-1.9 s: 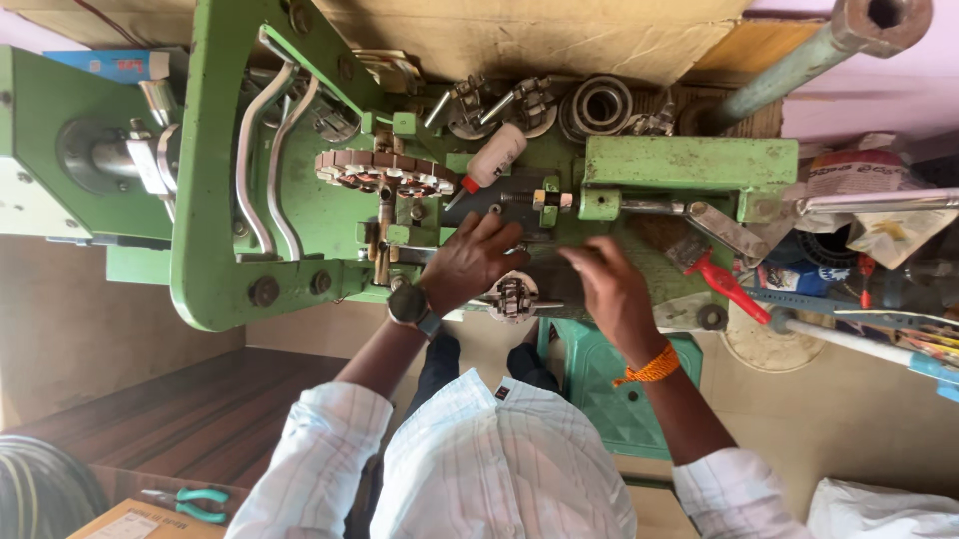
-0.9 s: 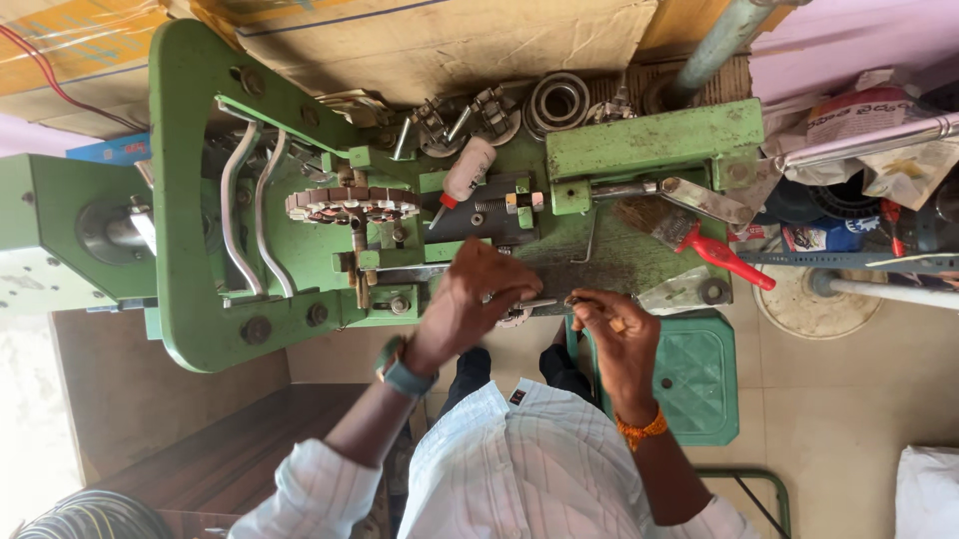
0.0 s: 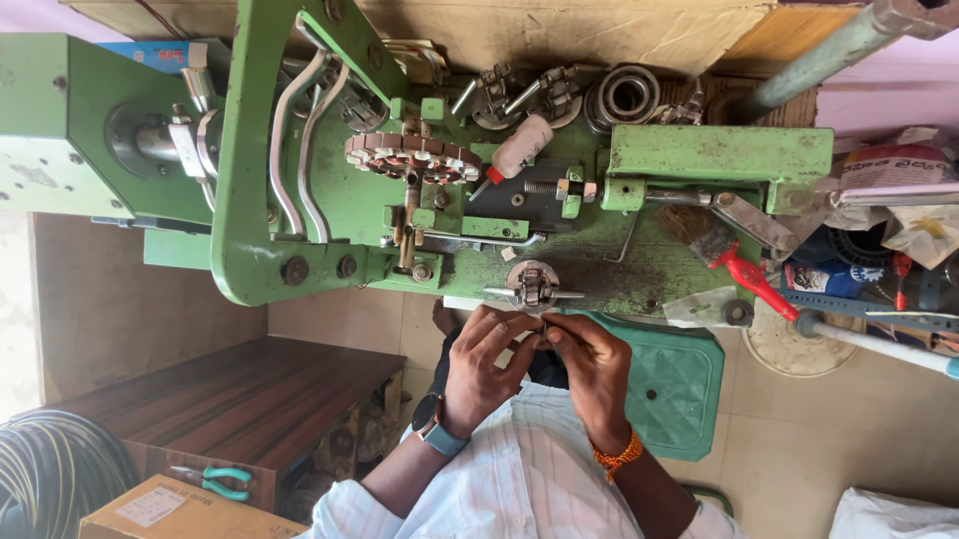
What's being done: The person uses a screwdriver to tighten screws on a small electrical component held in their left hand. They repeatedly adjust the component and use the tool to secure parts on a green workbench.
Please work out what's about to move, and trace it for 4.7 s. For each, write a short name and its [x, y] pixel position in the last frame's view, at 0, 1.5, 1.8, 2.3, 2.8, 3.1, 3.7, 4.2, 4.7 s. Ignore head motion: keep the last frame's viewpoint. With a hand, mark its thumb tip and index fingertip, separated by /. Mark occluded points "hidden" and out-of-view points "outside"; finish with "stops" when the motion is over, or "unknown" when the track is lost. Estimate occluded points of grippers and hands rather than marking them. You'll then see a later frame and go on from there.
left hand: [532, 338]/[534, 315] [529, 304]/[523, 263] [528, 302]/[522, 262] [529, 308]/[527, 268] [529, 309]/[531, 269] [528, 308]/[530, 269] [526, 305]/[526, 268] stops
right hand: [551, 333]/[547, 316] [557, 276]/[555, 270] [557, 274]/[556, 273] [556, 273]/[553, 267] [561, 276]/[557, 270] [558, 274]/[552, 268] [554, 265]/[553, 265] [555, 272]/[554, 268] [552, 264]/[547, 262]

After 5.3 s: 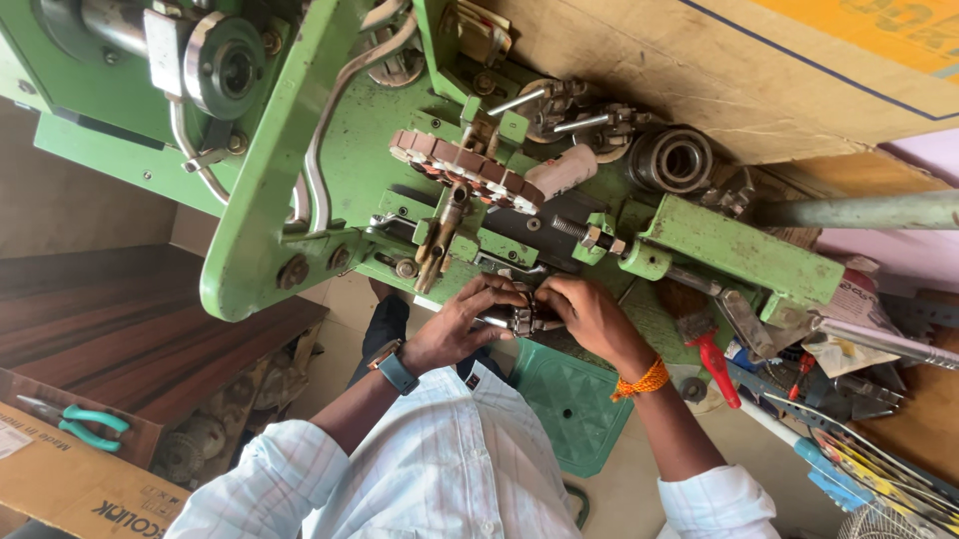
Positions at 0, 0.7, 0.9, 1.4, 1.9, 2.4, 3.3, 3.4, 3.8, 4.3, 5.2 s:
steel winding die with round base: [523, 317] [526, 319] [527, 317] [522, 320] [523, 326] [526, 324] [523, 337] stops
L-shaped hex key: [625, 290] [625, 290] [625, 290] [625, 290] [625, 290] [625, 290] [626, 301] [626, 302] [564, 345] [556, 342] [578, 352]
left hand: [510, 341]/[524, 303] [521, 343]/[535, 300] [522, 343]/[537, 301] [530, 354]/[533, 302] [527, 357]/[531, 310] [531, 352]/[535, 311] [523, 368]/[533, 325] stops
right hand: [549, 297]/[544, 292] [553, 326]/[554, 310] [553, 324]/[555, 312] [548, 324]/[552, 313] [543, 328]/[549, 320] [559, 325]/[564, 314] [634, 328]/[652, 321] [635, 327]/[649, 323] [583, 359]/[588, 350] [577, 360]/[583, 352] [613, 368]/[609, 357]

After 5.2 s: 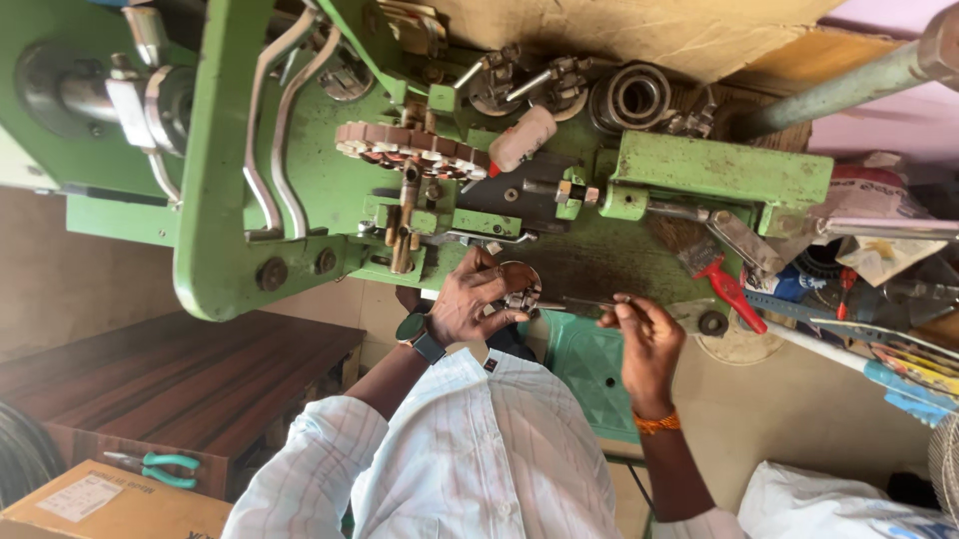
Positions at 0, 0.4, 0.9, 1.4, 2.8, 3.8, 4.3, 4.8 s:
L-shaped hex key: [584, 302] [562, 301] [565, 293] [563, 289] [612, 236] stops
left hand: [526, 327]/[526, 285] [528, 323]/[529, 280] [526, 325]/[530, 281] [525, 325]/[531, 278] [513, 307]/[516, 268] [525, 312]/[534, 263] [528, 316]/[536, 263] [532, 309]/[522, 265]
right hand: [620, 309]/[615, 300] [581, 314]/[580, 307] [586, 294]/[587, 283] [584, 299]/[580, 285] [635, 243]/[636, 231] [547, 298]/[547, 283] [541, 295]/[545, 286] [597, 254]/[595, 239]

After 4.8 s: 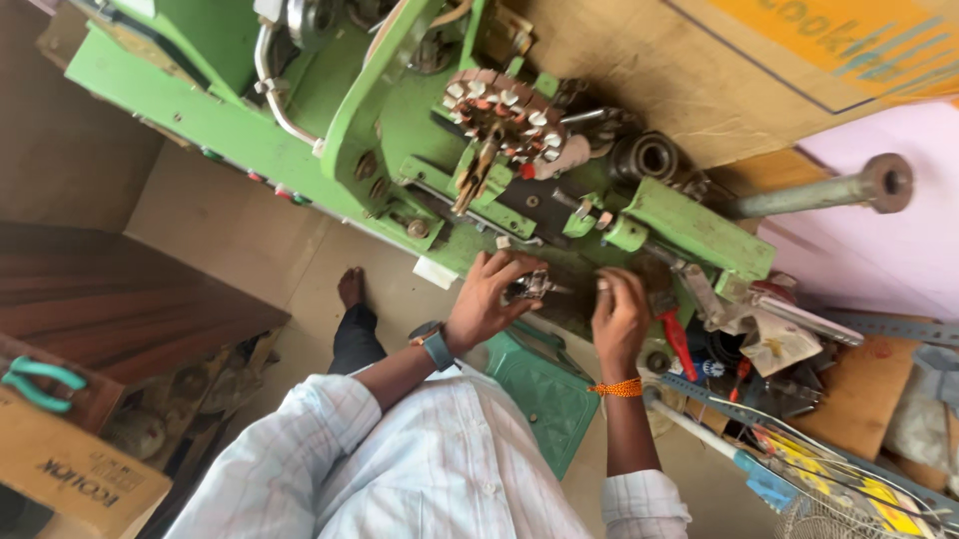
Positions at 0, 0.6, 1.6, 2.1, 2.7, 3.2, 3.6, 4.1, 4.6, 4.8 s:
steel winding die with round base: [535, 283] [542, 287] [553, 290] [550, 292] [549, 294] [549, 293] [547, 292] [537, 297] [549, 294] [552, 301]
L-shaped hex key: [609, 271] [613, 271] [568, 309] [569, 313] [564, 318] [563, 316] [575, 317] [575, 326] [573, 367] [561, 341]
left hand: [538, 305]/[543, 263] [541, 305]/[556, 271] [555, 318]/[563, 278] [552, 317]/[558, 281] [545, 317]/[560, 284] [540, 315]/[560, 278] [530, 315]/[552, 277] [519, 313]/[544, 278] [535, 317]/[558, 286] [538, 324]/[562, 292]
right hand: [600, 277]/[602, 263] [631, 285]/[636, 279] [589, 322]/[595, 314] [589, 325]/[598, 318] [588, 324]/[586, 322] [580, 324]/[575, 319] [585, 319]/[574, 312] [587, 319]/[584, 331] [588, 373]/[583, 364] [575, 351]/[578, 341]

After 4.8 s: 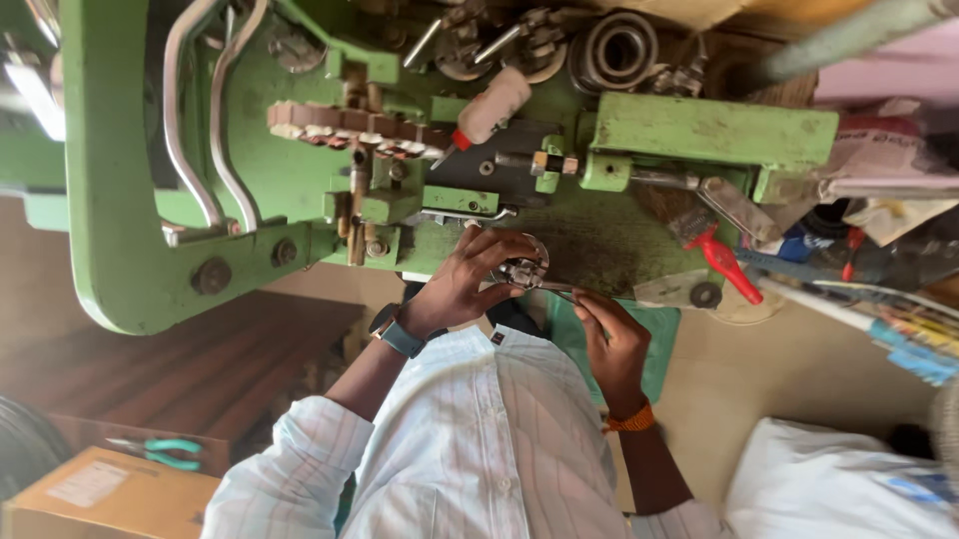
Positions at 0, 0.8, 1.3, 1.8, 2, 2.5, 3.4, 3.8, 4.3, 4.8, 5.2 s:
steel winding die with round base: [524, 268] [523, 257] [524, 268] [527, 267] [533, 264] [529, 267] [523, 271] [533, 264] [540, 260] [531, 285] [461, 317]
L-shaped hex key: [565, 295] [562, 286] [562, 299] [609, 280] [581, 270] [574, 272] [602, 236] [611, 240] stops
left hand: [518, 297]/[532, 255] [516, 288]/[526, 244] [512, 292]/[526, 249] [527, 298]/[531, 252] [533, 295]/[539, 248] [527, 298]/[539, 253] [524, 306]/[533, 257] [547, 290]/[523, 253] [497, 246]/[523, 255] [477, 273]/[504, 264] [407, 368]/[410, 300]
right hand: [581, 305]/[582, 291] [576, 295]/[574, 287] [585, 304]/[578, 294] [632, 299]/[631, 282] [598, 278]/[597, 262] [595, 279]/[591, 268] [632, 249]/[634, 247] [646, 253]/[646, 248] [628, 338]/[586, 271] [569, 323]/[561, 240] [624, 308]/[548, 275]

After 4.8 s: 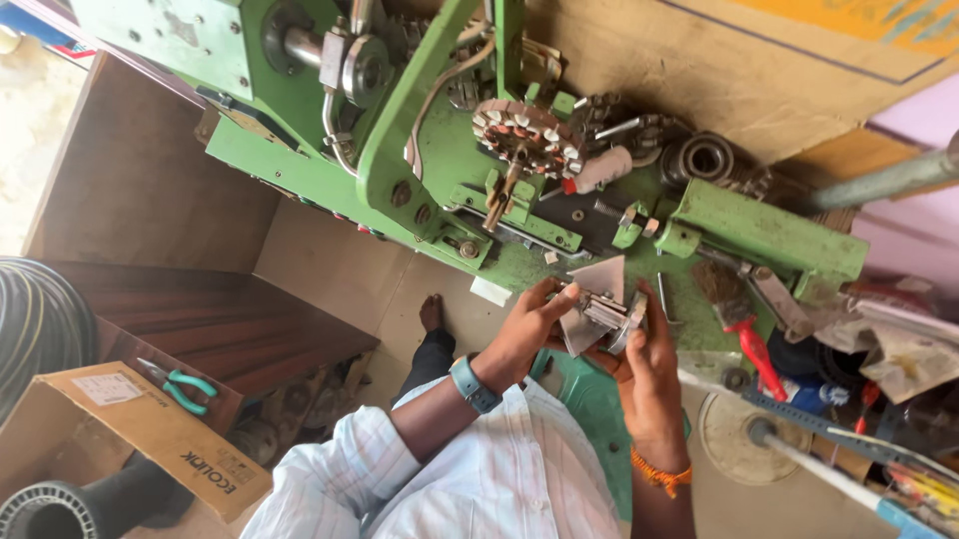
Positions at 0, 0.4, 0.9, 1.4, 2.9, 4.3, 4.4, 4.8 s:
steel winding die with round base: [604, 310] [541, 296] [290, 199] outside [347, 81] [369, 79] stops
round slotted fan stator on shaft: [527, 139] [527, 139] [527, 139] [527, 139] [527, 139] [542, 167] [550, 170] [560, 171]
left hand: [570, 283]/[582, 291] [549, 299]/[555, 261] [475, 322]/[489, 299] [134, 117]/[193, 138] [438, 135]/[458, 109] [513, 184]/[534, 172] [518, 191]/[535, 175] [538, 214]/[539, 190]
right hand: [645, 331]/[641, 281] [679, 346]/[619, 307] [615, 230]/[561, 184] outside outside [524, 162]/[536, 120] [525, 154]/[535, 121] [510, 153]/[532, 118]

